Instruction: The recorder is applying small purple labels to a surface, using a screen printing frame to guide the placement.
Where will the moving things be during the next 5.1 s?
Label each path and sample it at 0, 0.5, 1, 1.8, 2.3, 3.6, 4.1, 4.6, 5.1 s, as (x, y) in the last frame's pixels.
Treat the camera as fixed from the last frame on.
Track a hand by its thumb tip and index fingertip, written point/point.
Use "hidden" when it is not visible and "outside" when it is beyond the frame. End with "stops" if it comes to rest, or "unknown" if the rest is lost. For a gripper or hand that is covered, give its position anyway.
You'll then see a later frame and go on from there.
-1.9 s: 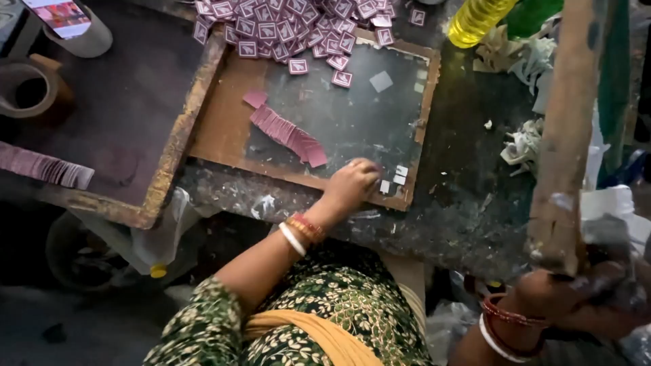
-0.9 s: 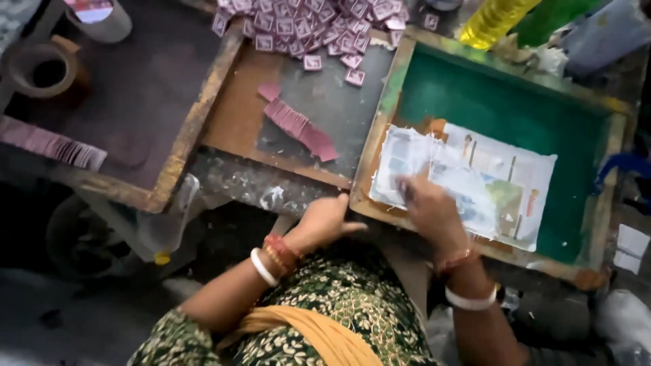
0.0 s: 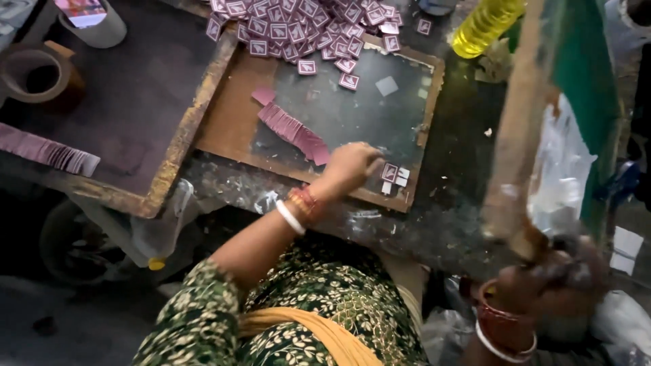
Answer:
wooden screen printing frame with green mesh: (554, 127) (609, 145) (594, 137) (573, 122) (488, 149) (571, 121) (582, 124) (584, 130) (586, 130)
small ink squeegee: (563, 239) (636, 240) (617, 229) (568, 217) (452, 199) (578, 221) (588, 221) (594, 220) (594, 221)
small purple label: (390, 173) (325, 117) hidden hidden hidden hidden hidden hidden hidden
left hand: (382, 163)/(380, 159) (341, 118)/(334, 114) (358, 182)/(358, 177) (388, 201)/(394, 195) (352, 218)/(339, 204) (386, 163)/(384, 150) (375, 158)/(370, 152) (336, 104)/(316, 62) (331, 165)/(336, 157)
right hand: (565, 258)/(586, 246) (603, 260)/(643, 287) (620, 271)/(632, 269) (582, 247)/(591, 239) (448, 201)/(450, 192) (583, 255)/(597, 249) (599, 266)/(612, 259) (604, 263)/(618, 258) (604, 262)/(614, 259)

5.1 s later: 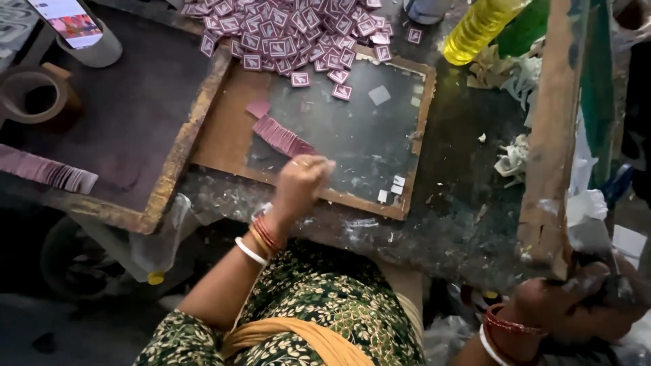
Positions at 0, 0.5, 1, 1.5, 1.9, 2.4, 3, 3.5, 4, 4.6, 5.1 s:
wooden screen printing frame with green mesh: (575, 132) (582, 127) (575, 124) (480, 160) (473, 160) (589, 142) (603, 175) (589, 170) (571, 149) (480, 158) (476, 152)
small ink squeegee: (588, 224) (597, 218) (574, 222) (395, 169) (385, 208) (618, 238) (617, 239) (616, 239) (590, 234) (394, 161) (398, 218)
small purple label: hidden hidden hidden hidden hidden hidden (316, 157) (353, 170) (388, 181) hidden hidden
left hand: (326, 173)/(331, 166) (383, 189)/(390, 184) (386, 196)/(389, 194) (347, 229)/(334, 215) (347, 230)/(337, 221) (380, 172)/(376, 168) (332, 174)/(329, 164) (375, 190)/(381, 183) (384, 201)/(386, 197) (346, 228)/(335, 216) (362, 237)/(349, 222)
right hand: (599, 265)/(610, 262) (601, 265)/(627, 259) (586, 251)/(603, 241) (396, 173)/(394, 165) (388, 237)/(381, 216) (525, 256)/(540, 246) (572, 272)/(605, 267) (606, 293)/(627, 291) (586, 268)/(612, 264) (395, 167)/(389, 155) (405, 230)/(408, 216)

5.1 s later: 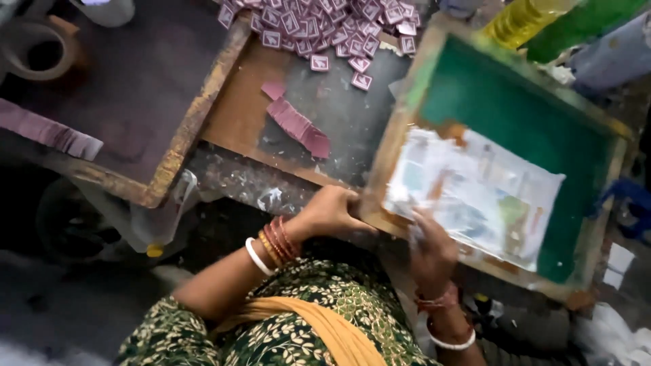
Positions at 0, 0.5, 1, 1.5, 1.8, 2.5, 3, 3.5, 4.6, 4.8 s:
wooden screen printing frame with green mesh: (498, 158) (612, 145) (617, 161) (613, 156) (626, 154) (493, 161) (502, 160) (627, 154) (642, 154) (640, 152)
small ink squeegee: (409, 216) (625, 241) (629, 248) (626, 245) (633, 249) (413, 155) (415, 217) (641, 251) outside outside
fanned row of blank purple labels: (298, 126) (298, 126) (298, 126) (298, 126) (298, 126) (298, 126) (298, 126) (298, 126) (311, 130) (326, 130)
small purple label: hidden hidden (315, 131) (398, 167) (404, 169) hidden hidden (393, 175) hidden hidden
left hand: (371, 231)/(358, 214) (394, 154)/(390, 149) (331, 156)/(328, 148) (391, 182)/(397, 177) (396, 185)/(402, 180) (355, 220)/(342, 207) (378, 238)/(356, 223) (390, 165)/(387, 160) (356, 157)/(354, 151) (376, 181)/(382, 174)
right hand: (415, 228)/(419, 215) (619, 289)/(627, 280) (632, 302)/(620, 307) (630, 294)/outside (638, 298)/(649, 289) (411, 164)/(408, 152) (418, 233)/(417, 214) (632, 307)/(643, 297) (644, 305)/outside (645, 297)/outside

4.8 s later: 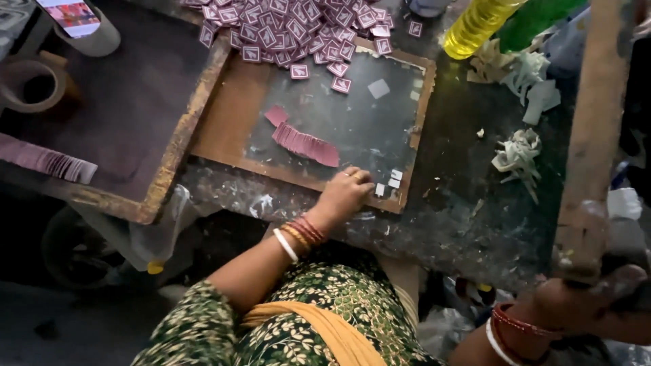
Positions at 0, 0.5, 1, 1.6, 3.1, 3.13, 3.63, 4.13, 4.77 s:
wooden screen printing frame with green mesh: (600, 137) (603, 140) (600, 134) (492, 147) (490, 150) (492, 150) (490, 145) (498, 162) (498, 175)
small ink squeegee: (625, 222) (628, 225) (620, 217) (429, 194) (383, 177) (382, 179) (395, 188) (438, 199) (441, 195)
left hand: (363, 190)/(369, 183) (384, 190)/(388, 187) (387, 190)/(391, 185) (372, 215)/(364, 214) (356, 215)/(339, 204) (356, 215)/(339, 204) (359, 216)/(343, 203) (362, 224)/(346, 208) (362, 224)/(345, 212)
right hand: (625, 277)/(634, 276) (627, 280)/outside (623, 267)/(624, 249) (440, 215)/(443, 201) (395, 190)/(386, 180) (395, 191)/(386, 181) (420, 194)/(402, 197) (460, 214)/(445, 206) (443, 203)/(451, 192)

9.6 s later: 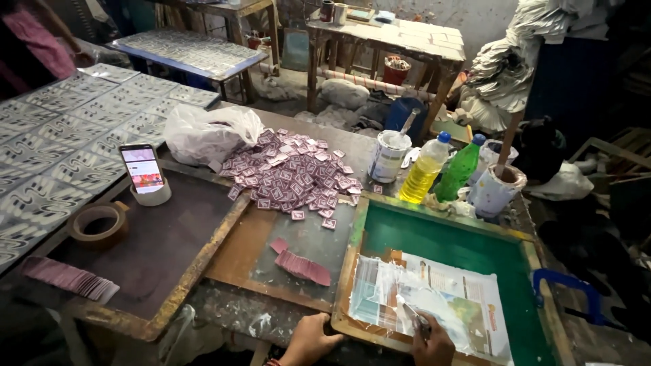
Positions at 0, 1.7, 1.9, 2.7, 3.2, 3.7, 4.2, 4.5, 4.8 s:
wooden screen printing frame with green mesh: (446, 282) hidden hidden (443, 282) (446, 287) (442, 277) (445, 268) (448, 268) (443, 266)
small ink squeegee: (410, 313) hidden hidden hidden (415, 316) (421, 311) (422, 314) stops

